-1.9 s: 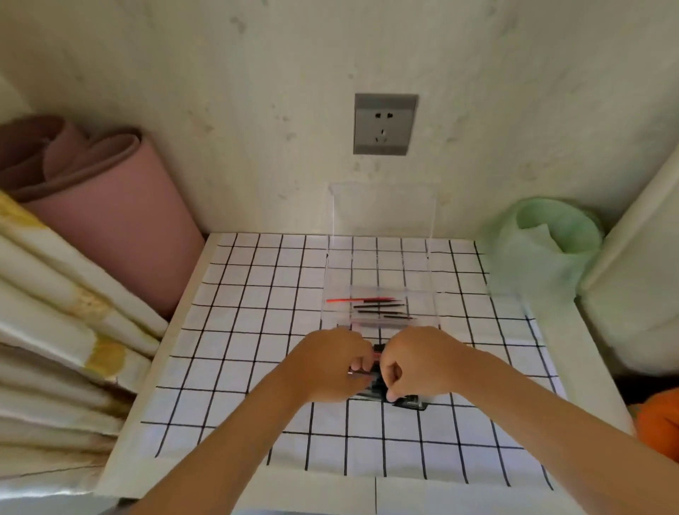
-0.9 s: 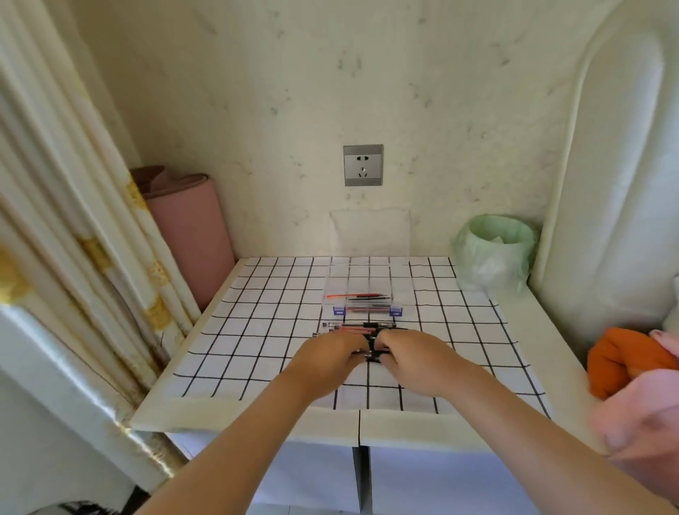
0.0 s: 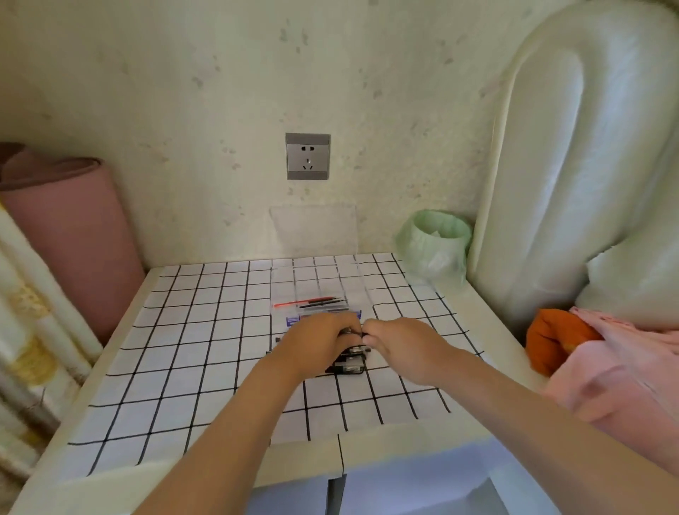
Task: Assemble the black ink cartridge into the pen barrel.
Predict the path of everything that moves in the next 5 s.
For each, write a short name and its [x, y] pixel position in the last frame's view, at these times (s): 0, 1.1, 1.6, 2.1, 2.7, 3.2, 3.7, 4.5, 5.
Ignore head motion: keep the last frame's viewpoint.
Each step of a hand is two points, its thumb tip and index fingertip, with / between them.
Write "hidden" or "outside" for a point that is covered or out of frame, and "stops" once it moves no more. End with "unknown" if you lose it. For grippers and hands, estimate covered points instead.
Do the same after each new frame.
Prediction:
clear pen barrel with black grip: [348, 332] [338, 333] [326, 337] [315, 332] [321, 335] [322, 336] [319, 340] [298, 340] [279, 319]
left hand: [360, 335]/[361, 336] [338, 332]/[338, 330] [313, 342]/[320, 329] [309, 337]/[312, 329] [321, 337]/[318, 335] [322, 334]/[318, 354] [326, 340]/[323, 345] [306, 342]/[305, 345] [289, 325]/[294, 310]
right hand: [365, 334]/[373, 343] [387, 344]/[373, 330] [341, 333]/[330, 336] [325, 329]/[330, 335] [327, 336]/[327, 329] [330, 345]/[333, 338] [326, 344]/[330, 336] [313, 340]/[316, 340] [340, 331]/[341, 334]

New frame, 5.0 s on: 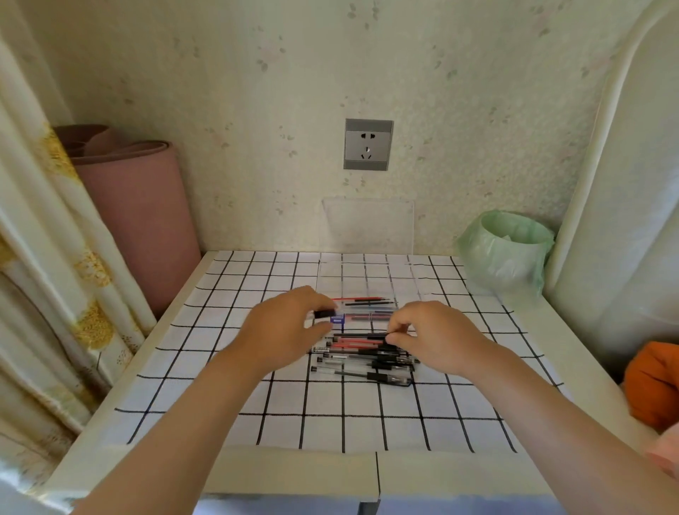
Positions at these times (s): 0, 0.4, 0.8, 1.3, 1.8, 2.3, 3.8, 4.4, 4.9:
clear pen barrel with black grip: [321, 313] [344, 338] [355, 372] [354, 355] [356, 355] [343, 340] [330, 329] [346, 336] [352, 338]
black ink cartridge: [368, 304] [368, 304] [368, 304] [368, 304] [368, 304] [365, 295] [373, 330] [375, 335] hidden
left hand: [332, 321]/[339, 305] [353, 341]/[357, 336] [362, 383]/[369, 373] [363, 364]/[363, 354] [359, 362]/[362, 350] [357, 341]/[354, 339] [349, 332]/[368, 324] [362, 338]/[378, 324] [362, 338]/[377, 336]
right hand: [387, 334]/[388, 338] [382, 344]/[384, 341] [427, 358]/[422, 349] [418, 357]/[414, 347] [378, 295]/[373, 297] [380, 290]/[378, 294] [395, 326]/[384, 325] [388, 340]/[381, 333] [423, 340]/[410, 338]

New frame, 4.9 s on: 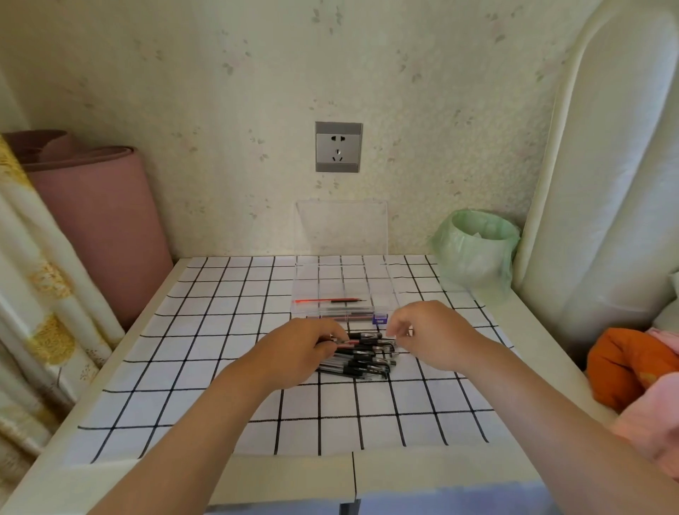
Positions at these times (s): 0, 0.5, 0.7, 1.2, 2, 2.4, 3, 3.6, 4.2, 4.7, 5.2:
clear pen barrel with black grip: [327, 340] [331, 344] [331, 343] [333, 343] [327, 339] [329, 339] [330, 340] [341, 338] [360, 329] [373, 335] [358, 336]
clear pen cap with black clip: [428, 354] [428, 354] [428, 354] [428, 354] [428, 354] [428, 354] [428, 354] [428, 354] [428, 354] [418, 354] [401, 332]
small metal pen tip: [394, 363] [392, 361] [388, 345] [353, 344] [340, 339] [341, 340] [346, 341] [355, 340] [378, 331] [396, 342] [377, 339]
left hand: [336, 339]/[351, 336] [338, 345]/[351, 343] [341, 343]/[353, 343] [346, 341]/[352, 346] [338, 344]/[336, 342] [339, 344]/[339, 342] [340, 345]/[343, 340] [349, 343]/[353, 339] [369, 332]/[373, 328] [381, 337]/[385, 334] [368, 339]/[370, 335]
right hand: [397, 337]/[385, 336] [395, 356]/[388, 353] [389, 339]/[385, 338] [357, 346]/[354, 342] [341, 341]/[342, 343] [344, 341]/[345, 346] [349, 338]/[353, 349] [357, 341]/[358, 340] [415, 306]/[408, 307] [418, 352]/[416, 350] [382, 340]/[380, 334]

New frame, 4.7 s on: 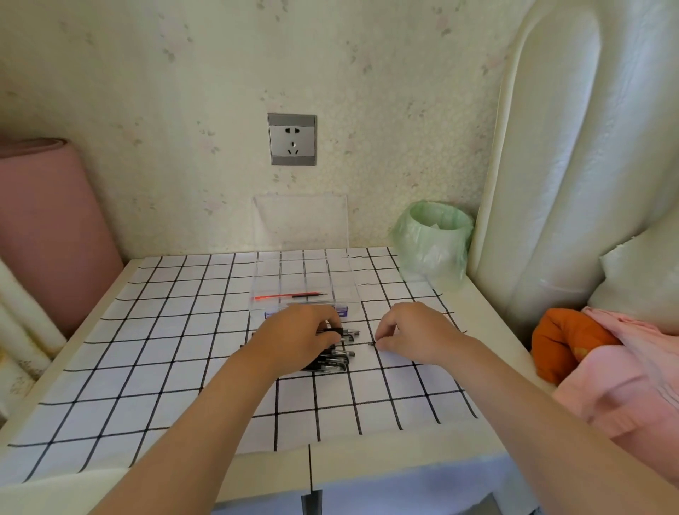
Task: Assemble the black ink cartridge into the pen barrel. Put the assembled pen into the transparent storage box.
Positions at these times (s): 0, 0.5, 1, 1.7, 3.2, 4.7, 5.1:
clear pen barrel with black grip: [330, 328] [314, 330] [284, 331] [261, 329] [280, 295] [294, 289] [294, 289]
clear pen cap with black clip: [378, 344] [358, 324] [312, 326] [281, 328] [299, 288] [314, 287] [314, 287]
small metal pen tip: [353, 333] [334, 332] hidden hidden hidden hidden hidden
left hand: [338, 330]/[343, 327] [325, 333]/[327, 328] [284, 331]/[294, 331] [258, 332]/[272, 320] [268, 316]/[278, 305] [288, 339]/[292, 344] [286, 344]/[288, 351]
right hand: [376, 342]/[375, 340] [339, 333]/[337, 326] [296, 333]/[298, 334] [269, 334]/[260, 334] [293, 329]/[286, 329] [298, 341]/[309, 350] [293, 343]/[303, 350]

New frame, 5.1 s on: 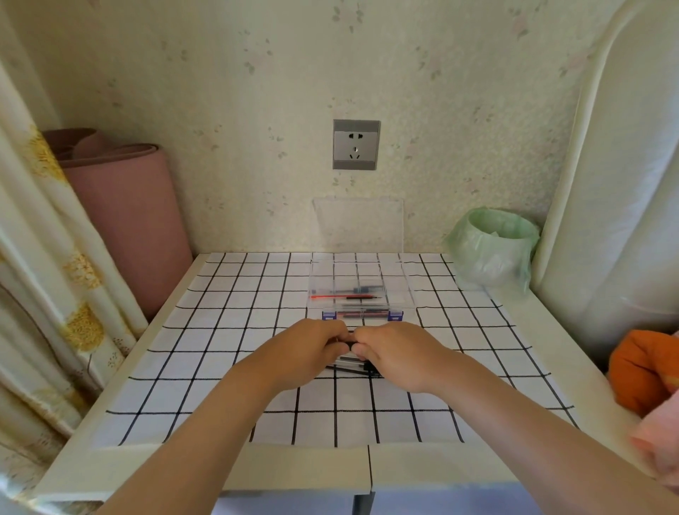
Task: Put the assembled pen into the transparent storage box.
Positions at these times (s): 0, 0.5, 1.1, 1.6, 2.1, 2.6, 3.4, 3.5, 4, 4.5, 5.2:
clear pen barrel with black grip: [347, 340] [338, 334] [356, 333] [351, 334] [343, 332] [344, 344] [288, 327] [283, 318] [334, 339] [345, 367] [332, 346]
clear pen cap with black clip: hidden [417, 332] [425, 363] stops
black ink cartridge: hidden hidden hidden hidden hidden hidden [347, 333] [351, 332] [355, 346] [360, 383] [339, 373]
left hand: [347, 343]/[348, 351] [342, 336]/[343, 333] [348, 347]/[360, 341] [349, 334]/[354, 333] [338, 331]/[345, 331] [339, 337]/[340, 354] [298, 332]/[295, 333] [291, 324]/[287, 323] [338, 344]/[343, 339] [345, 377]/[349, 372] [337, 361]/[331, 355]
right hand: [354, 343]/[362, 351] [420, 333]/[407, 334] [390, 337]/[383, 327] [369, 336]/[368, 333] [357, 338]/[359, 332] [358, 348]/[362, 340] [377, 336]/[377, 341] [380, 335]/[382, 340] [363, 351]/[363, 347] [405, 352]/[401, 344] [404, 355]/[396, 352]

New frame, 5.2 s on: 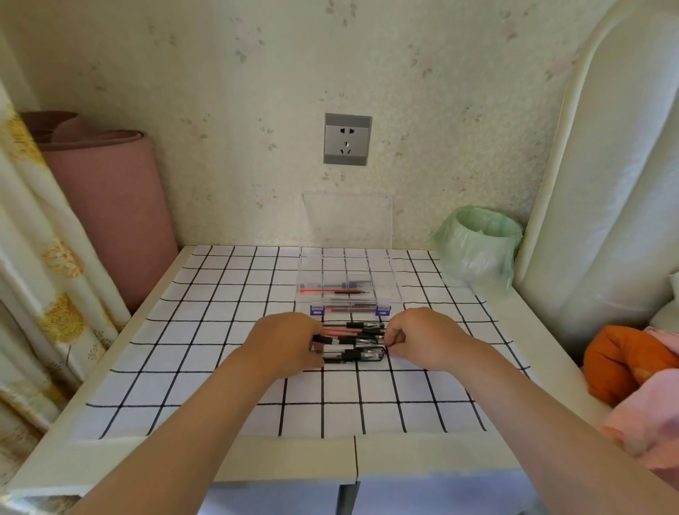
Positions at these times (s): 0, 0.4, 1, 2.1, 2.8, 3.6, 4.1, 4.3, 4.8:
clear pen barrel with black grip: [320, 339] [311, 328] [300, 317] [295, 309] [302, 319] [321, 327] [326, 331] [327, 328] [332, 333]
black ink cartridge: hidden [349, 299] [345, 297] [336, 311] [341, 321] [342, 327] [343, 333] hidden hidden
left hand: [325, 354]/[319, 348] [320, 355]/[313, 335] [311, 317]/[302, 321] [290, 308]/[316, 306] [303, 319]/[330, 313] [322, 327]/[338, 318] [330, 331]/[344, 316] [329, 331]/[352, 316] [334, 332]/[352, 327]
right hand: [391, 349]/[383, 346] [372, 298]/[366, 300] [347, 292]/[342, 296] [370, 311]/[351, 313] [374, 320]/[357, 321] [354, 331]/[345, 326] [353, 334]/[342, 324] [386, 328]/[371, 324] [392, 349]/[382, 346]

